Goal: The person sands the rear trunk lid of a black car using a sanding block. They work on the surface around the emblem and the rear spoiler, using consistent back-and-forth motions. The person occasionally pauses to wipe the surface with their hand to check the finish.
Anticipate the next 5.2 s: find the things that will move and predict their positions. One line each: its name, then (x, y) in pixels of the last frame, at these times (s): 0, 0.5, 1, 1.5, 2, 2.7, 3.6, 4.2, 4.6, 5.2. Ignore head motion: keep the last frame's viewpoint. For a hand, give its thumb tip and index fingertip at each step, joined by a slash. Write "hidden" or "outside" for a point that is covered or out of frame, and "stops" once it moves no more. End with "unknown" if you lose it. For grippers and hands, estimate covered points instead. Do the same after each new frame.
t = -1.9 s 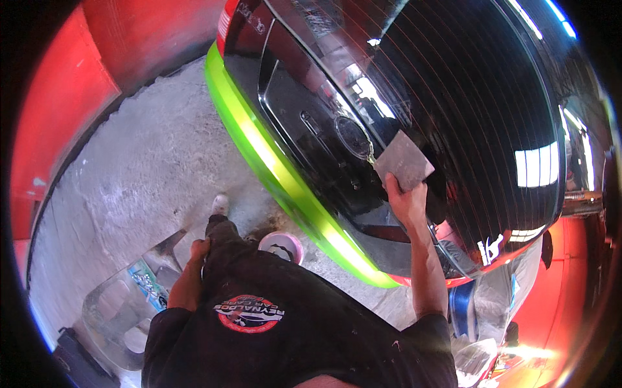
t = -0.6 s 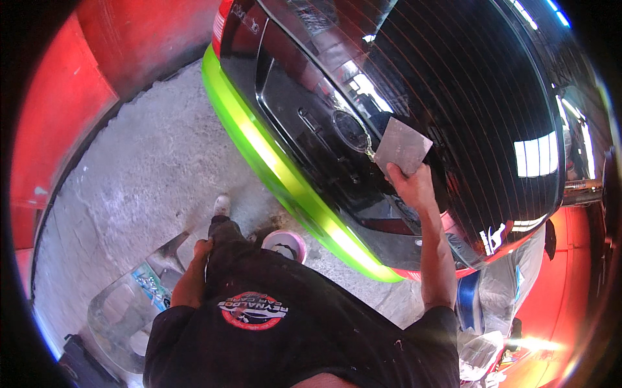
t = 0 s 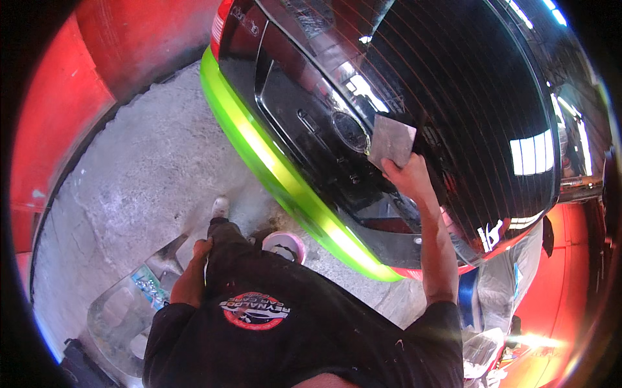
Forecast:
flat square grey sanding block / scraper: (392, 144) (399, 143) (393, 142) (389, 144) (401, 151) (400, 152) (395, 151) (387, 141) (394, 129) (393, 126)
right hand: (380, 161)/(386, 162) (386, 161)/(396, 164) (382, 160)/(394, 167) (384, 159)/(394, 166) (388, 165)/(389, 166) (384, 164)/(386, 164) (383, 165)/(385, 165) (370, 152)/(370, 151) (377, 137)/(376, 132) (376, 136)/(375, 137)

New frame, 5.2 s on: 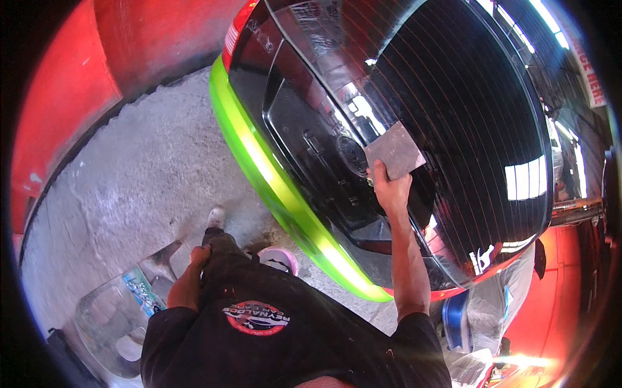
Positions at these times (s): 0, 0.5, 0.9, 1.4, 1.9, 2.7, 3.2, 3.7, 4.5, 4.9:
flat square grey sanding block / scraper: (395, 152) (387, 139) (389, 137) (391, 143) (386, 139) (385, 141) (380, 138) (389, 145) (375, 136) (378, 138)
right hand: (378, 161)/(377, 162) (371, 152)/(370, 153) (373, 149)/(371, 155) (373, 151)/(372, 152) (370, 150)/(367, 156) (369, 150)/(365, 157) (365, 149)/(361, 157) (372, 154)/(369, 156) (361, 150)/(362, 154) (363, 150)/(364, 155)

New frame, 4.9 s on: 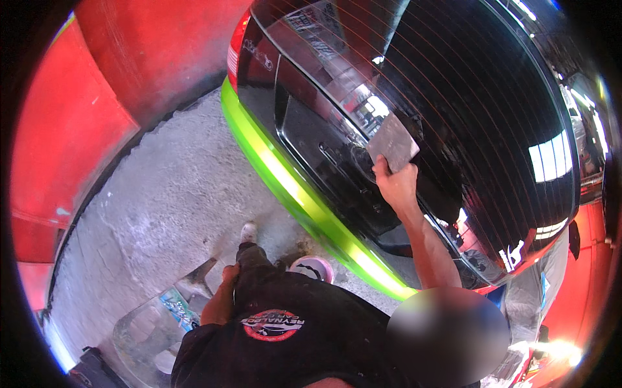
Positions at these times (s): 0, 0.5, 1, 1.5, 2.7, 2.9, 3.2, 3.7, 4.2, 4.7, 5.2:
flat square grey sanding block / scraper: (393, 144) (390, 138) (392, 140) (395, 147) (421, 221) (406, 200) (392, 146) (389, 150) (390, 155) (389, 133) (388, 131)
left hand: (239, 263)/(234, 270) (240, 262)/(236, 271) (240, 262)/(236, 270) (241, 261)/(238, 270) (355, 159)/(353, 128) (304, 120)/(289, 104) (269, 255)/(262, 252) (249, 262)/(245, 265) (251, 263)/(247, 265) (248, 262)/(244, 266) (257, 251)/(253, 255)
right hand: (379, 158)/(381, 163) (376, 155)/(377, 162) (379, 155)/(378, 163) (377, 153)/(374, 159) (404, 225)/(408, 217) (389, 206)/(393, 198) (377, 158)/(379, 152) (372, 158)/(379, 151) (372, 155)/(376, 152) (375, 149)/(377, 155) (374, 146)/(377, 150)

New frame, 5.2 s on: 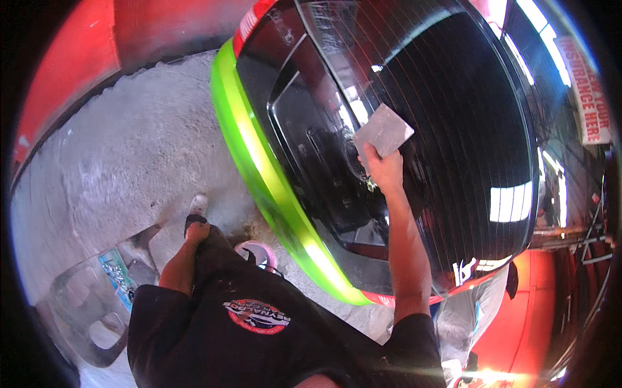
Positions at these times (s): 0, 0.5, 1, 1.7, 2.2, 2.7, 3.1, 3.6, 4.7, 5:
flat square grey sanding block / scraper: (383, 134) (381, 133) (385, 136) (390, 128) (378, 143) (373, 148) (373, 157) (375, 153) (371, 162) (370, 155)
left hand: (209, 224)/(204, 228) (189, 238)/(185, 245) (191, 235)/(188, 242) (205, 223)/(199, 228) (199, 229)/(191, 233) (204, 223)/(198, 227) (199, 227)/(192, 231) (199, 227)/(193, 231) (195, 228)/(190, 233) (193, 231)/(187, 237)
right hand: (367, 144)/(366, 148) (365, 141)/(366, 145) (368, 146)/(367, 150) (370, 137)/(368, 137) (362, 148)/(361, 154) (356, 149)/(357, 150) (360, 152)/(360, 153) (358, 155)/(361, 153) stops

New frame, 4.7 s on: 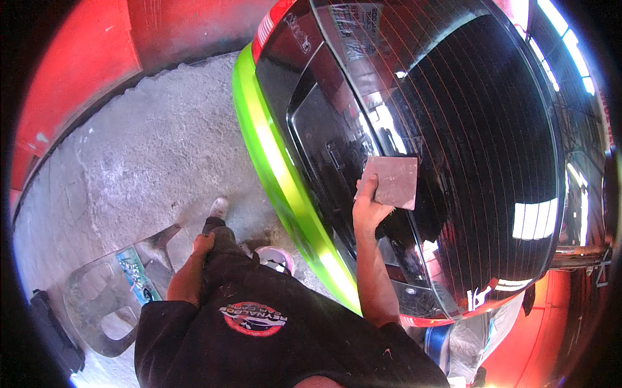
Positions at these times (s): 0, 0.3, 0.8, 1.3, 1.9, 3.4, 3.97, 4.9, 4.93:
flat square grey sanding block / scraper: (390, 182) (389, 175) (385, 180) (385, 176) (383, 174) (370, 249) (350, 242) (352, 181) (354, 180)
left hand: (213, 234)/(208, 238) (210, 236)/(204, 242) (211, 235)/(204, 240) (210, 235)/(204, 240) (209, 237)/(202, 242) (373, 218)/(387, 192) (312, 149)/(333, 128) (363, 108)/(391, 97) (363, 109)/(390, 98)
right hand: (373, 175)/(383, 171) (372, 173)/(381, 170) (371, 174)/(383, 172) (368, 173)/(381, 169) (365, 172)/(384, 168) (355, 246)/(363, 240) (341, 227)/(356, 228) (342, 170)/(366, 201) (343, 172)/(367, 201)

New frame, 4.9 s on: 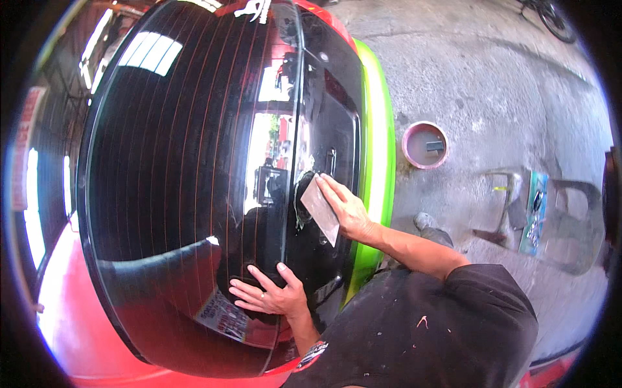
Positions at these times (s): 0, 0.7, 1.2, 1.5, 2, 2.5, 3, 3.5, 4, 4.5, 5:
flat square grey sanding block / scraper: (321, 208) (315, 205) (308, 204) (301, 190) (304, 192) (304, 197) (304, 199) (304, 188) (302, 190) (302, 189) (306, 193)
left hand: (276, 267)/(247, 266) (286, 268)/(266, 259) (288, 269)/(270, 261) stops
right hand: (325, 218)/(321, 183) (325, 202)/(308, 175) (316, 207)/(310, 174) (316, 199)/(313, 165) (316, 199)/(310, 166) (317, 199)/(310, 166) (314, 199)/(312, 164) (312, 199)/(312, 164) (312, 197)/(309, 164) stops

